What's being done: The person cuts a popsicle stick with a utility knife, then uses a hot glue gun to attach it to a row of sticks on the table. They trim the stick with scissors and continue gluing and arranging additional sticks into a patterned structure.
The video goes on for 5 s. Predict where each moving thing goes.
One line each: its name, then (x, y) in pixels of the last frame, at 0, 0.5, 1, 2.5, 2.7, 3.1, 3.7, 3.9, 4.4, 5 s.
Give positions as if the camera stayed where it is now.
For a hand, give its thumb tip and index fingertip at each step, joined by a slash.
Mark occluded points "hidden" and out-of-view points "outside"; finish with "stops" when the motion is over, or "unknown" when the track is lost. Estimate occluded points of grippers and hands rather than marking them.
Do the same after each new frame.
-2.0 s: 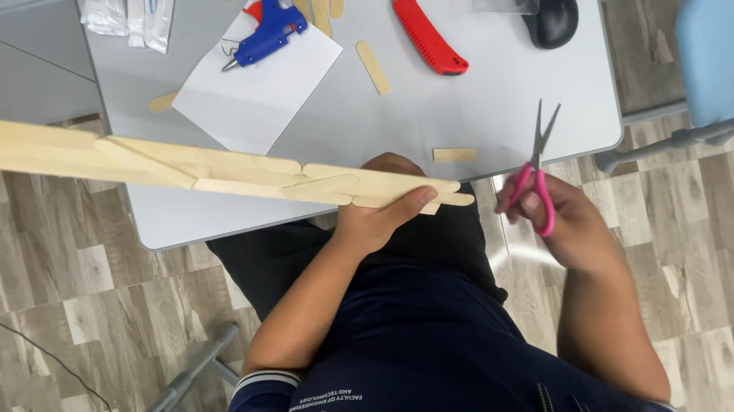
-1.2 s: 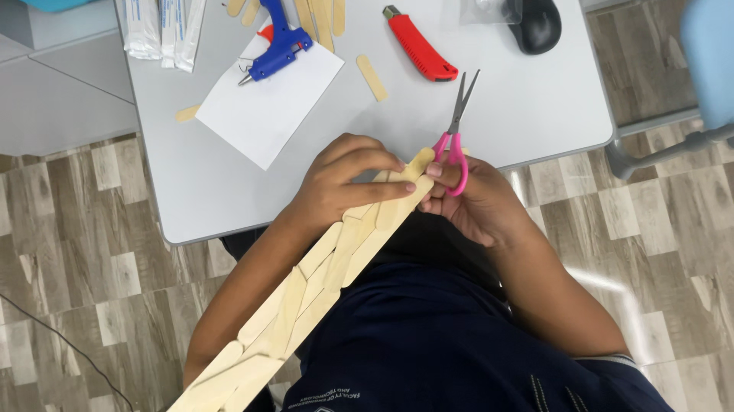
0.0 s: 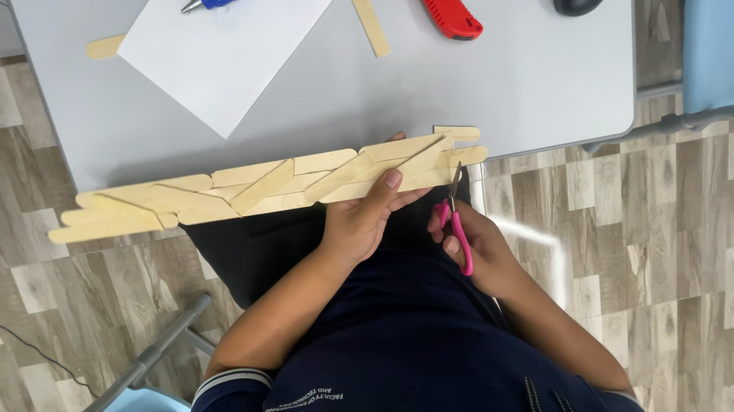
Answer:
glued popsicle stick structure: (273, 187) (272, 198) (273, 199) (262, 198) (270, 172) (272, 159) (272, 164) (271, 167) (275, 174) (265, 176)
pink-handled scissors: (453, 209) (449, 214) (444, 206) (431, 195) (434, 191) (441, 191) (447, 190) (445, 191) (445, 187) (442, 178)
left hand: (394, 178)/(408, 149) (389, 180)/(404, 152) (384, 171)/(399, 153) (373, 163)/(381, 138) (395, 142)/(395, 119) (419, 134)/(422, 126) (426, 136)/(434, 133) (425, 136)/(433, 133) (422, 138)/(427, 129) (418, 132)/(424, 126)
right hand: (445, 248)/(434, 232) (436, 242)/(431, 234) (430, 232)/(438, 238) (419, 223)/(430, 235) (421, 220)/(432, 234) (425, 214)/(429, 224) (429, 211)/(437, 223) (428, 212)/(438, 227) (429, 210)/(433, 219) (427, 200)/(434, 215)

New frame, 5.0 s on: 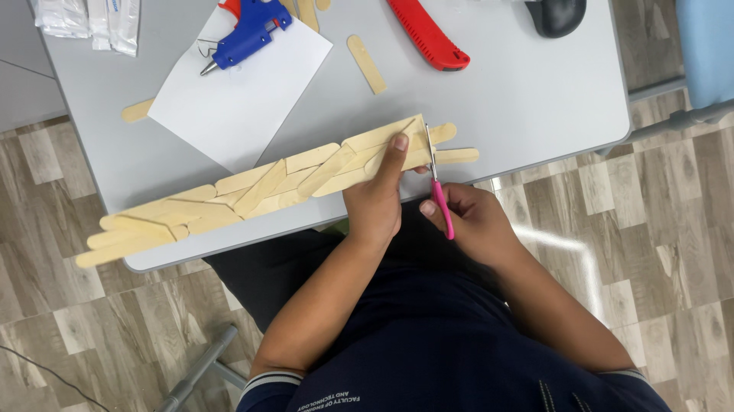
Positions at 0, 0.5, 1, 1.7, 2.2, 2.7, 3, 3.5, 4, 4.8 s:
pink-handled scissors: (436, 181) (437, 174) (437, 172) (437, 174) (436, 171) (444, 175) (437, 171) (440, 173) (432, 167) (428, 167)
left hand: (403, 137)/(410, 132) (399, 138)/(406, 131) (400, 140)/(406, 132) (401, 144)/(407, 135) (400, 142)/(410, 139) (406, 153)/(408, 142) (404, 148)/(409, 142) (405, 152)/(407, 140) (399, 144)/(405, 141) (396, 141)/(404, 137)
right hand: (423, 203)/(433, 217) (424, 199)/(439, 217) (422, 195)/(427, 201) (418, 199)/(418, 187) (419, 195)/(426, 195) (421, 199)/(427, 187) (416, 194)/(421, 187) (418, 195)/(422, 189) (411, 190)/(416, 188) (403, 188)/(414, 194)

